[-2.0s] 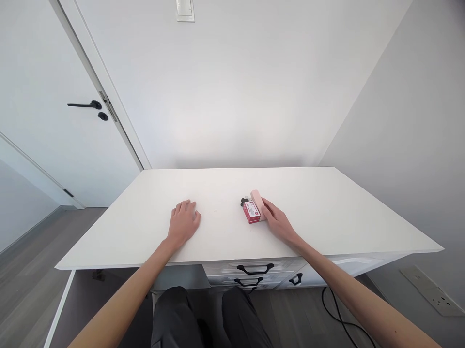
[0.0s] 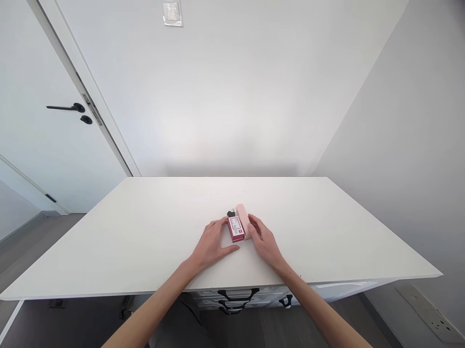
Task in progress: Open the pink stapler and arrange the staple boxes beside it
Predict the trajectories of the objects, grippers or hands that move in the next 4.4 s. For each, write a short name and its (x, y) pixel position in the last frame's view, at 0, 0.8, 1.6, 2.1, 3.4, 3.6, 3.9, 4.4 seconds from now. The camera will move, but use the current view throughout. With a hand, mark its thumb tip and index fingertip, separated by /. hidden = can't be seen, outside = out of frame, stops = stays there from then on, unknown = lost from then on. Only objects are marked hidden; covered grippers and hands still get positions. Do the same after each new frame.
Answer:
pink stapler: (243, 219) (243, 219) (243, 219) (243, 219) (243, 219) (243, 219) (244, 222) (244, 230)
red and white staple box: (236, 227) (174, 224) (135, 230) (120, 240) (124, 242) stops
left hand: (237, 247)/(231, 219) (179, 234)/(164, 215) (144, 236)/(126, 218) (134, 240)/(115, 218) (218, 220)/(217, 207) (188, 216)/(185, 204) (178, 216)/(170, 204) (231, 235)/(232, 224)
right hand: (250, 224)/(247, 215) (251, 227)/(249, 218) (251, 228)/(249, 219) (252, 228)/(249, 220) (252, 227)/(249, 219) (251, 227)/(249, 219) (245, 234)/(251, 217) (252, 237)/(248, 226)

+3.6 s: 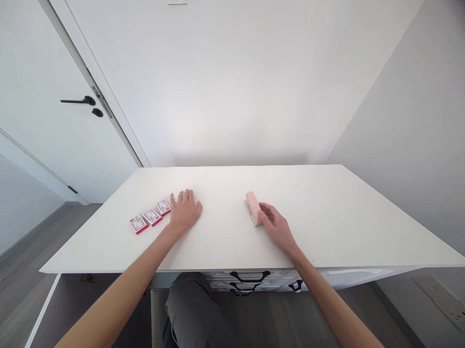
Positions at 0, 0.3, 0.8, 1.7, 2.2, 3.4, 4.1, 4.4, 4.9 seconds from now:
pink stapler: (254, 207) (254, 206) (253, 214) (254, 220) (258, 218) (258, 220) (258, 221) (255, 223) (249, 217)
small strip of staples: hidden hidden hidden hidden hidden hidden hidden (233, 206) (219, 205)
left hand: (198, 202)/(194, 190) (188, 201)/(180, 190) (241, 219)/(242, 209) (250, 224)/(248, 225) (255, 229)/(253, 227) (254, 227)/(254, 229) (253, 227)/(254, 229) (232, 206)/(233, 208) (217, 203)/(214, 204)
right hand: (261, 212)/(258, 205) (254, 218)/(260, 203) (262, 222)/(257, 211) (252, 222)/(253, 218) (259, 216)/(257, 213) (259, 218)/(253, 214) (258, 218)/(253, 214) (257, 219)/(253, 215) (251, 222)/(249, 213)

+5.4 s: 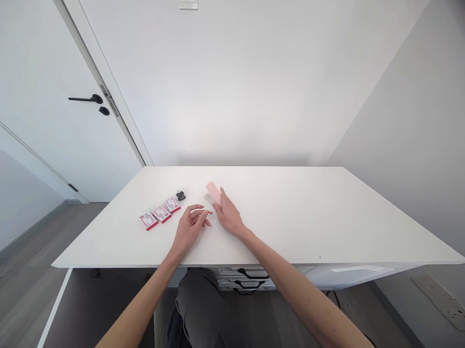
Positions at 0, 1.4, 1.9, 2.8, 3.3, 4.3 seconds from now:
pink stapler: (214, 193) (193, 182) (195, 187) stops
red and white staple box: (172, 204) (172, 204) (184, 210) (206, 221) (240, 226) (247, 236)
small strip of staples: (210, 213) (229, 213) (259, 224) (257, 228) stops
left hand: (208, 211)/(204, 209) (207, 208)/(202, 188) (190, 209)/(181, 193) (208, 225)/(203, 217) (243, 233)/(237, 222) (236, 229)/(236, 218)
right hand: (216, 204)/(221, 188) (229, 214)/(230, 215) (261, 226)/(261, 228) (259, 229)/(259, 232) (259, 234)/(256, 233) (260, 228)/(257, 230)

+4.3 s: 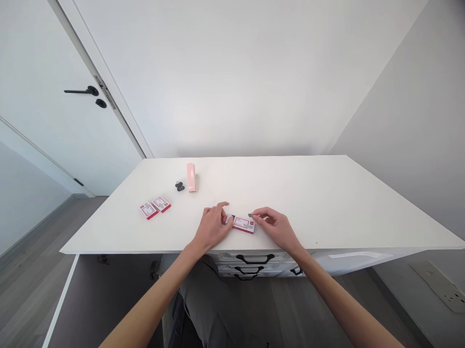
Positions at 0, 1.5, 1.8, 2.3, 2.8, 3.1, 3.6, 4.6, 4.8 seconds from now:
red and white staple box: (243, 224) (248, 227) (245, 227) (179, 212) (171, 214) stops
left hand: (232, 218)/(232, 207) (239, 227)/(242, 213) (244, 235)/(241, 223) (180, 218)/(173, 211) (174, 220)/(161, 211) (172, 220)/(161, 218) (168, 219)/(163, 222) stops
right hand: (255, 215)/(253, 218) (254, 234)/(252, 224) (255, 233)/(254, 222) (262, 222)/(260, 219) (263, 222)/(261, 220) (265, 221)/(263, 221) stops

